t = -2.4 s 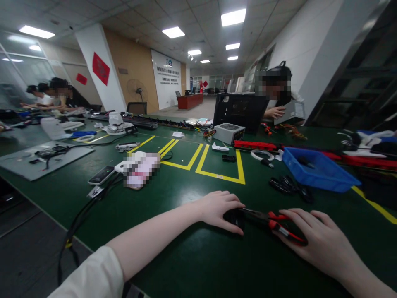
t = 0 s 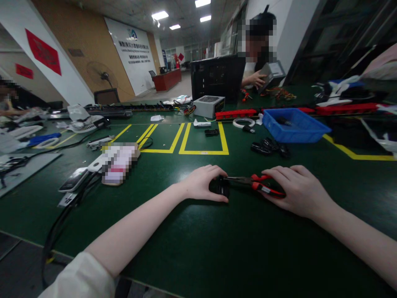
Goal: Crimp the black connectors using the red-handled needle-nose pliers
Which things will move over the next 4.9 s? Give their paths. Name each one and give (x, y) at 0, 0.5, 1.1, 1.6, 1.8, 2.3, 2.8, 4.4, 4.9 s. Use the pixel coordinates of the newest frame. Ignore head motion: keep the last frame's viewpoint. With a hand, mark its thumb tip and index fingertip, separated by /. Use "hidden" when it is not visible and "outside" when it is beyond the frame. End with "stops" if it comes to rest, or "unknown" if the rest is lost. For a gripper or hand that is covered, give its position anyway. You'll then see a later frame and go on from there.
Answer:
red-handled needle-nose pliers: (254, 181) (255, 182) (253, 182) (259, 176) (256, 176) (258, 176) (258, 181) (267, 188) (266, 189)
left hand: (228, 203)/(228, 179) (228, 203)/(230, 178) (227, 204)/(226, 180) (225, 201)/(229, 178) (222, 194)/(229, 176) (224, 190)/(227, 187) (221, 188)/(223, 187) unknown
right hand: (263, 188)/(261, 175) (261, 192)/(261, 180) (259, 193)/(258, 176) (263, 185)/(263, 165) (262, 186)/(263, 166) (266, 185)/(259, 164) (262, 190)/(255, 174) (275, 197)/(263, 176) (276, 203)/(265, 178)

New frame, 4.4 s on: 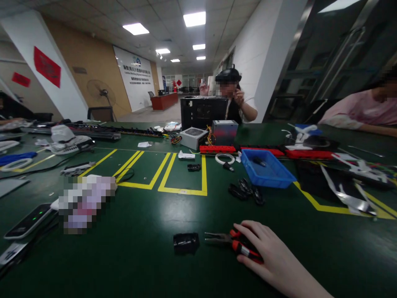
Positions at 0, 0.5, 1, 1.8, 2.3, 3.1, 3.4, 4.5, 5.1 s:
red-handled needle-nose pliers: (234, 240) (232, 242) (228, 246) (224, 241) (221, 248) stops
black connector: (186, 243) (186, 243) (186, 243) (184, 250) (180, 244) (180, 245) (183, 249) (184, 252) (184, 253)
right hand: (239, 254)/(232, 224) (241, 260)/(233, 227) (234, 263)/(229, 232) (230, 254)/(228, 229) (227, 258)/(221, 233) (226, 261)/(221, 239) (228, 260)/(221, 236) (231, 253)/(222, 235) (231, 257)/(221, 239)

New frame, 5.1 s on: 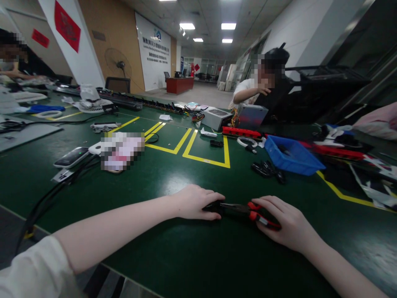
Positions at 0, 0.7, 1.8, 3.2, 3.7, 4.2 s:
right hand: (260, 218)/(252, 202) (260, 214)/(254, 196) (266, 211)/(250, 194) stops

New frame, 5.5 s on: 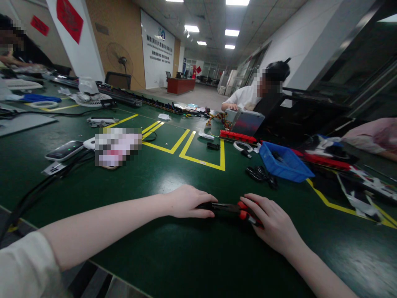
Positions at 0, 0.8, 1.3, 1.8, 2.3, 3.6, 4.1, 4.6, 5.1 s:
left hand: (214, 216)/(217, 203) (211, 213)/(218, 207) (205, 202)/(220, 207) (204, 211)/(216, 210) (211, 220)/(214, 208) (212, 222)/(210, 210) (214, 222)/(212, 210) stops
right hand: (255, 215)/(241, 198) (255, 213)/(243, 197) (253, 213)/(242, 198) (253, 214)/(242, 198) (253, 217)/(242, 201) (244, 217)/(241, 197) (244, 219)/(241, 200) (245, 218)/(243, 199) (244, 221)/(243, 203)

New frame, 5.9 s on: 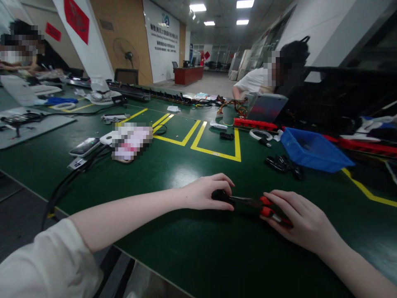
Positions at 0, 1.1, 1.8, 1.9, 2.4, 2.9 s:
red-handled needle-nose pliers: (265, 206) (275, 205) (283, 211) (282, 211) (284, 211) (298, 211)
black connector: (222, 197) (220, 197) (223, 201) (222, 202) (226, 203) (228, 204)
left hand: (232, 212)/(229, 200) (231, 209)/(232, 201) (231, 214)/(233, 205) (232, 215)/(234, 206) (233, 216)/(240, 208) (235, 215)/(243, 208)
right hand: (268, 212)/(264, 195) (274, 205)/(278, 193) (278, 205)/(268, 194) (284, 207)/(266, 196) (269, 213)/(270, 201) (309, 211)/(287, 210)

